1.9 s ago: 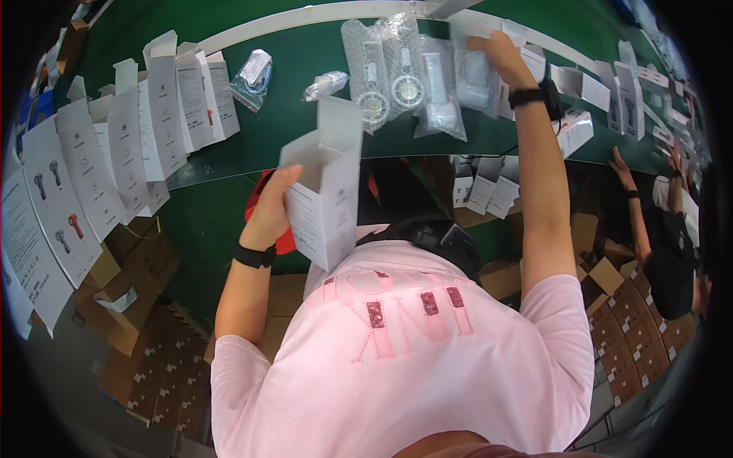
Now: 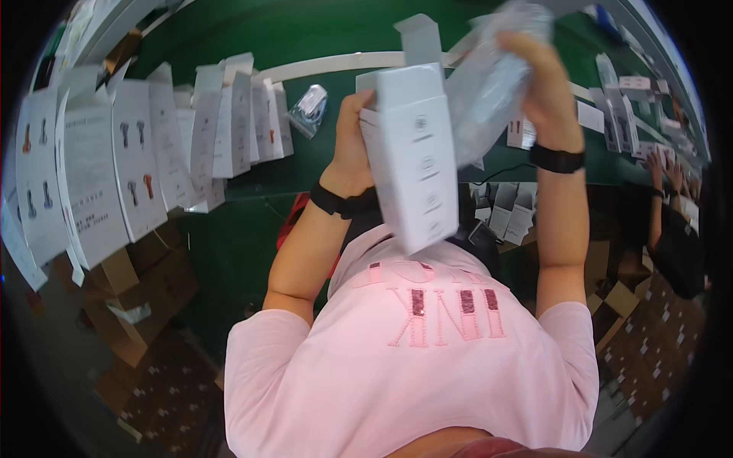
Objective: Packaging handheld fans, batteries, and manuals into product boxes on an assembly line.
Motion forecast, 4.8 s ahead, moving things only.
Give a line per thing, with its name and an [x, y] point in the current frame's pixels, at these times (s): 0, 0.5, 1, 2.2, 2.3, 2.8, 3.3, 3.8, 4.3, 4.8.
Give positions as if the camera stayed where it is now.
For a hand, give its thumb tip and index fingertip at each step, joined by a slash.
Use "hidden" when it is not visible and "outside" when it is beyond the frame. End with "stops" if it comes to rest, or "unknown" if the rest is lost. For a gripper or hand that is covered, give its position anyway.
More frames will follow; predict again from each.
white product box: [412, 155] [403, 198] [407, 195] [342, 192] [352, 191] [406, 191] [481, 203] [543, 216] [570, 187] [581, 143]
bubble-wrapped handheld fan: [493, 86] [465, 101] [437, 111] hidden hidden [437, 172] hidden hidden hidden hidden
bubble-wrapped handheld fan: hidden hidden hidden hidden hidden hidden hidden hidden [351, 48] [286, 51]
small accessory bag: [371, 119] [371, 119] [371, 119] [373, 144] [399, 168] hidden hidden hidden hidden hidden
left hand: [361, 97]/[400, 95] [411, 153]/[406, 130] [422, 153]/[421, 135] [368, 154]/[377, 127] [392, 159]/[392, 133] [422, 217]/[416, 141] [462, 225]/[460, 155] [510, 236]/[514, 178] [545, 185]/[530, 146] [310, 57]/[257, 70]
right hand: [510, 40]/[491, 25] [555, 6]/outside [447, 31]/[451, 23] [391, 144]/[369, 128] [426, 166]/[403, 151] [515, 151]/[526, 93] [501, 206]/[487, 171] [536, 226]/[523, 200] [579, 176]/[568, 171] [603, 159]/[611, 165]

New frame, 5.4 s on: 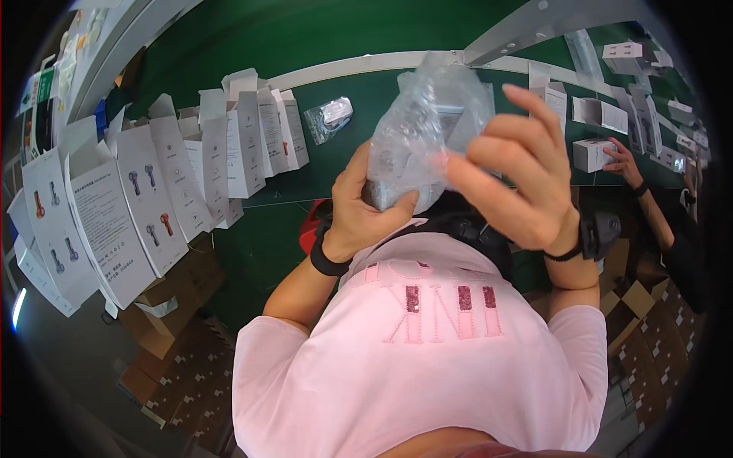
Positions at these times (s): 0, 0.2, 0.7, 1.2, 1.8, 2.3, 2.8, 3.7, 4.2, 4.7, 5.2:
white product box: [550, 101] [550, 101] [550, 101] [533, 113] [601, 180] [533, 173] [517, 166] [547, 249] [530, 235] [454, 218] [497, 249]
bubble-wrapped handheld fan: [421, 137] [390, 179] [590, 222] [603, 239] [606, 217] [583, 104] [576, 134] [615, 228] [555, 244] [464, 238] hidden
bubble-wrapped handheld fan: hidden hidden hidden hidden hidden [540, 36] [549, 67] [554, 90] stops
small accessory bag: hidden hidden hidden hidden hidden hidden [505, 106] [505, 106] [505, 106] [540, 111] [513, 229]
left hand: [410, 197]/[393, 142] [407, 222]/[404, 157] [467, 239]/[500, 222] [531, 75]/[506, 72] [591, 170]/[590, 130] [517, 115]/[528, 130] [514, 119]/[535, 131] [556, 212]/[561, 205] [519, 220]/[524, 184] [425, 190]/[437, 160] [485, 195]/[495, 173]
right hand: [470, 182]/[451, 160] [444, 207]/[423, 188] [567, 231]/[545, 104] [615, 222]/[608, 217] [579, 177]/[572, 168] [550, 53]/[575, 50] [550, 88]/[548, 92] [681, 225]/[667, 234] [571, 226]/[554, 215] [537, 88]/[541, 84] [501, 247]/[499, 231]

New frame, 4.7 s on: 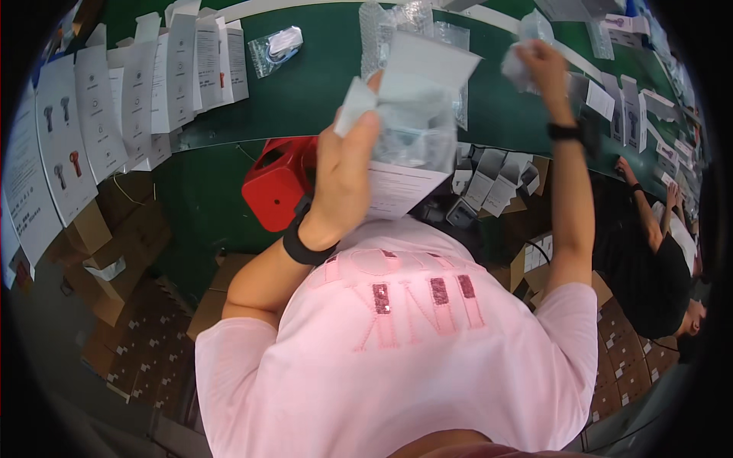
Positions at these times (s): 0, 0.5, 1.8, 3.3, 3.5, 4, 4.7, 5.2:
white product box: [403, 155] [456, 204] [549, 214] [568, 220] [563, 218] [553, 221] [537, 201] [577, 144]
small accessory bag: [520, 68] [489, 163] hidden hidden hidden hidden hidden hidden
left hand: [366, 113]/[387, 84] [449, 117]/[462, 107] [529, 208]/[528, 152] [538, 196]/[549, 163] [538, 193]/[542, 165] [542, 215]/[536, 156] [534, 185]/[532, 140] outside
right hand: [519, 46]/[524, 44] [466, 194]/[464, 173] [548, 201]/[552, 171] [550, 221]/[604, 174] [555, 213]/[610, 160] [544, 219]/[556, 184] [517, 209]/[535, 173] [600, 137]/[590, 131]

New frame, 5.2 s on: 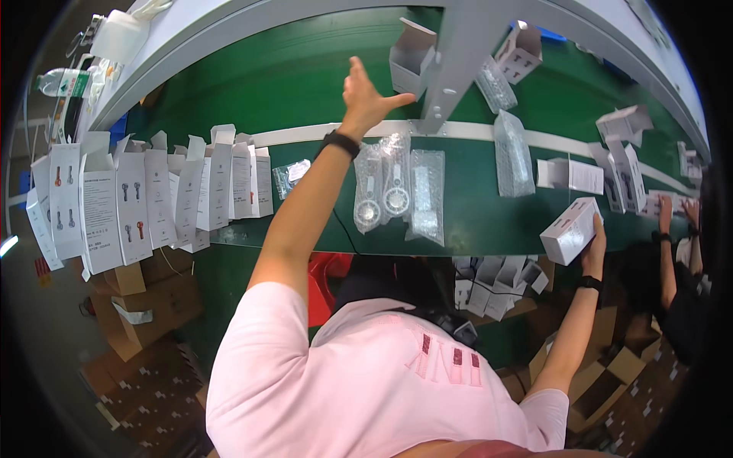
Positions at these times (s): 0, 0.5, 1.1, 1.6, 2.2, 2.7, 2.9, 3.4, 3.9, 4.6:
white product box: [570, 230] [552, 210] [499, 207] [499, 207] hidden hidden hidden hidden hidden hidden
white product box: [412, 62] [371, 92] [328, 239] [313, 260] [271, 246] [243, 258] [236, 260] [267, 264] [308, 279] [257, 238]
bubble-wrapped handheld fan: [368, 188] [368, 188] [368, 188] [393, 186] [380, 182] [353, 210] [339, 207] [329, 201] [329, 182] [288, 231]
left hand: [414, 101]/[352, 59] [386, 118]/[346, 76] [321, 205]/[354, 214] [320, 231]/[335, 243] [249, 206]/[306, 189] [211, 259]/[282, 238] [210, 266]/[280, 237] [246, 256]/[291, 227] [305, 245]/[329, 231] [252, 236]/[261, 212]
right hand: [594, 215]/[586, 211] [567, 196]/[586, 184] [372, 200]/[375, 169] [371, 173]/[394, 156] [367, 199]/[404, 100] [341, 233]/[360, 97] [293, 206]/[356, 106] [299, 219]/[325, 116] [321, 147]/[327, 115] [331, 130]/[334, 127]

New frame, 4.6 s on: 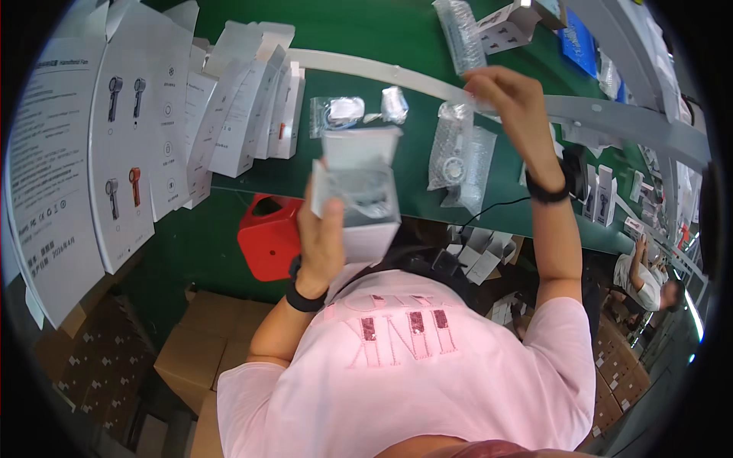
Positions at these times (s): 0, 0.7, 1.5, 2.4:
white product box: [361, 206] [391, 213] [438, 261] [448, 257]
bubble-wrapped handheld fan: [362, 191] [394, 166] [448, 206] hidden
small accessory bag: [393, 105] [421, 125] [440, 233] hidden
left hand: [335, 199]/[328, 161] [375, 169]/[380, 142] [447, 264]/[419, 183] [450, 249]/[449, 192]
right hand: [471, 97]/[464, 92] [443, 100]/[440, 73] [491, 208]/[486, 182] [476, 237]/[465, 213]

